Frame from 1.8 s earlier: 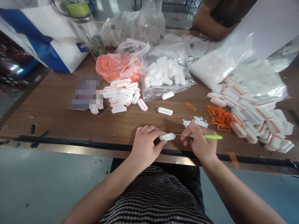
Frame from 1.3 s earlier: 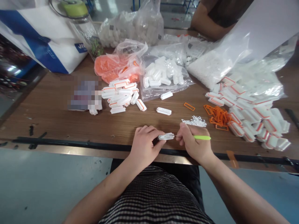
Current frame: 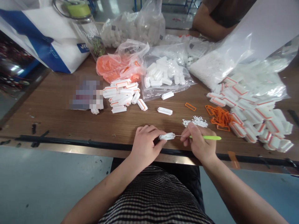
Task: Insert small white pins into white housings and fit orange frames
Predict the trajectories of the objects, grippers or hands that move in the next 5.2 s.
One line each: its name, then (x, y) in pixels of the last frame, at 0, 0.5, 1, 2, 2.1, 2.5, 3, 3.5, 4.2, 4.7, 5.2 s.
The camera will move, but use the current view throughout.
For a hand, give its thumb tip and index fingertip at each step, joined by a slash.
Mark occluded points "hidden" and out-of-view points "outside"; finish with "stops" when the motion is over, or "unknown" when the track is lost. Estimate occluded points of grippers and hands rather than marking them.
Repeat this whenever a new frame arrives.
green-handled pick tool: (205, 138) (200, 136) (202, 136) (201, 139) (203, 138) (203, 137) (199, 142) (201, 137) (202, 137) (204, 136) (204, 134)
right hand: (188, 122)/(183, 140) (183, 123)/(181, 140) (185, 123)/(181, 140) (184, 125)/(181, 142) (187, 124)/(182, 141) (188, 122)/(183, 139) (183, 127)/(180, 142) (186, 123)/(183, 140) (185, 124)/(183, 140) (188, 122)/(184, 139) (186, 120)/(184, 137)

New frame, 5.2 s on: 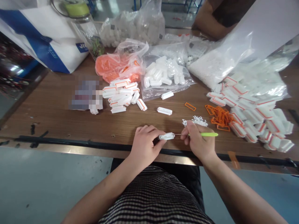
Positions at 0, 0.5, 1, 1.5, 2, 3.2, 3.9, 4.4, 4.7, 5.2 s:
green-handled pick tool: (204, 134) (203, 135) (205, 135) (198, 139) (203, 141) (198, 140) (203, 138) (201, 139) (199, 143) (201, 140)
right hand: (186, 120)/(184, 137) (186, 122)/(184, 138) (188, 122)/(185, 138) (184, 124)/(181, 141) (187, 126)/(183, 141) (182, 126)/(181, 141) (187, 124)/(183, 141) (184, 125)/(182, 142) (182, 129)/(180, 144) (184, 127)/(181, 143)

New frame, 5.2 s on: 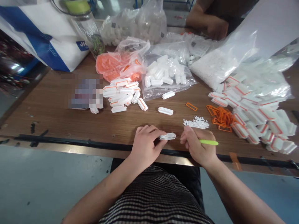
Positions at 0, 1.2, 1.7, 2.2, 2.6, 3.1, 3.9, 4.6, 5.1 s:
white plastic housing: (168, 136) (168, 136) (168, 136) (168, 137) (168, 136) (168, 135) (177, 117) (181, 121) (180, 121)
green-handled pick tool: (203, 142) (208, 138) (198, 145) (205, 143) (238, 146) (224, 146) (224, 143) hidden hidden
orange rectangular frame: (192, 106) (192, 106) (192, 106) (192, 106) (192, 106) (192, 106) (189, 103) (186, 119) (185, 121)
left hand: (165, 140)/(167, 136) (165, 140)/(167, 136) (166, 139)/(167, 136) (166, 139)/(167, 136) (165, 139)/(166, 136) (167, 136)/(170, 133) (181, 120)/(178, 117) (186, 127)/(181, 120) (187, 128)/(182, 122)
right hand: (186, 127)/(183, 144) (192, 123)/(187, 141) (183, 129)/(182, 144) (189, 127)/(185, 144) (213, 128)/(205, 141) (224, 140)/(211, 133) (191, 105)/(191, 107) (189, 122)/(189, 128) (184, 125)/(185, 129)

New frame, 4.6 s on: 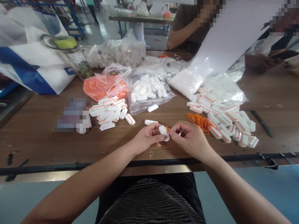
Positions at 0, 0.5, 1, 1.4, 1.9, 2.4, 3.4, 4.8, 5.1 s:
orange rectangular frame: (167, 130) (167, 132) (168, 136) (166, 134) (166, 134) (164, 135) (164, 132) stops
right hand: (171, 133)/(172, 137) (167, 135)/(168, 140) (167, 132)/(167, 133) (167, 134)/(167, 138) (167, 132)/(166, 133) (165, 134)/(166, 135) (171, 140)/(169, 141) (170, 142)/(165, 143) (172, 138)/(168, 138)

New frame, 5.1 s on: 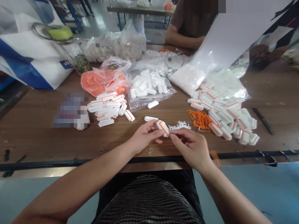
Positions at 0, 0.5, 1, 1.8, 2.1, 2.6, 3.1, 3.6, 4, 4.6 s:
white plastic housing: (163, 128) (164, 129) (165, 130) (164, 128) (164, 127) (162, 129) (163, 130) (164, 132) (163, 133) (164, 135)
orange rectangular frame: (164, 128) (164, 128) (165, 130) (164, 128) (164, 127) (163, 129) (163, 130) (164, 132) stops
left hand: (165, 132)/(164, 125) (165, 134)/(166, 124) (166, 135)/(167, 124) (165, 135)/(167, 123) (165, 135)/(167, 122) (164, 137)/(168, 126) (166, 139)/(167, 133) (166, 142)/(170, 135) (165, 144)/(169, 140) (169, 141)/(170, 141)
right hand: (172, 135)/(169, 135) (166, 133)/(166, 134) (167, 134)/(168, 134) (165, 131)/(167, 130) (166, 130)/(167, 130) (165, 134)/(166, 135) (166, 135)/(166, 135) (166, 130)/(164, 131) (165, 131)/(163, 124) (165, 135)/(164, 128)

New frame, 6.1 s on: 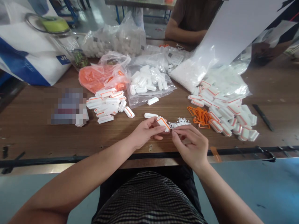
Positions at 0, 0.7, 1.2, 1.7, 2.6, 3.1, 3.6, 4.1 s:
left hand: (166, 128)/(166, 122) (166, 126)/(163, 122) (166, 126)/(162, 120) (167, 127)/(165, 117) (168, 135)/(171, 120) (167, 131)/(168, 121) stops
right hand: (175, 132)/(171, 133) (170, 131)/(166, 127) (171, 128)/(170, 128) (169, 128)/(168, 128) (168, 129)/(165, 131) (167, 129)/(166, 134) (169, 130)/(167, 134) (166, 132)/(168, 135)

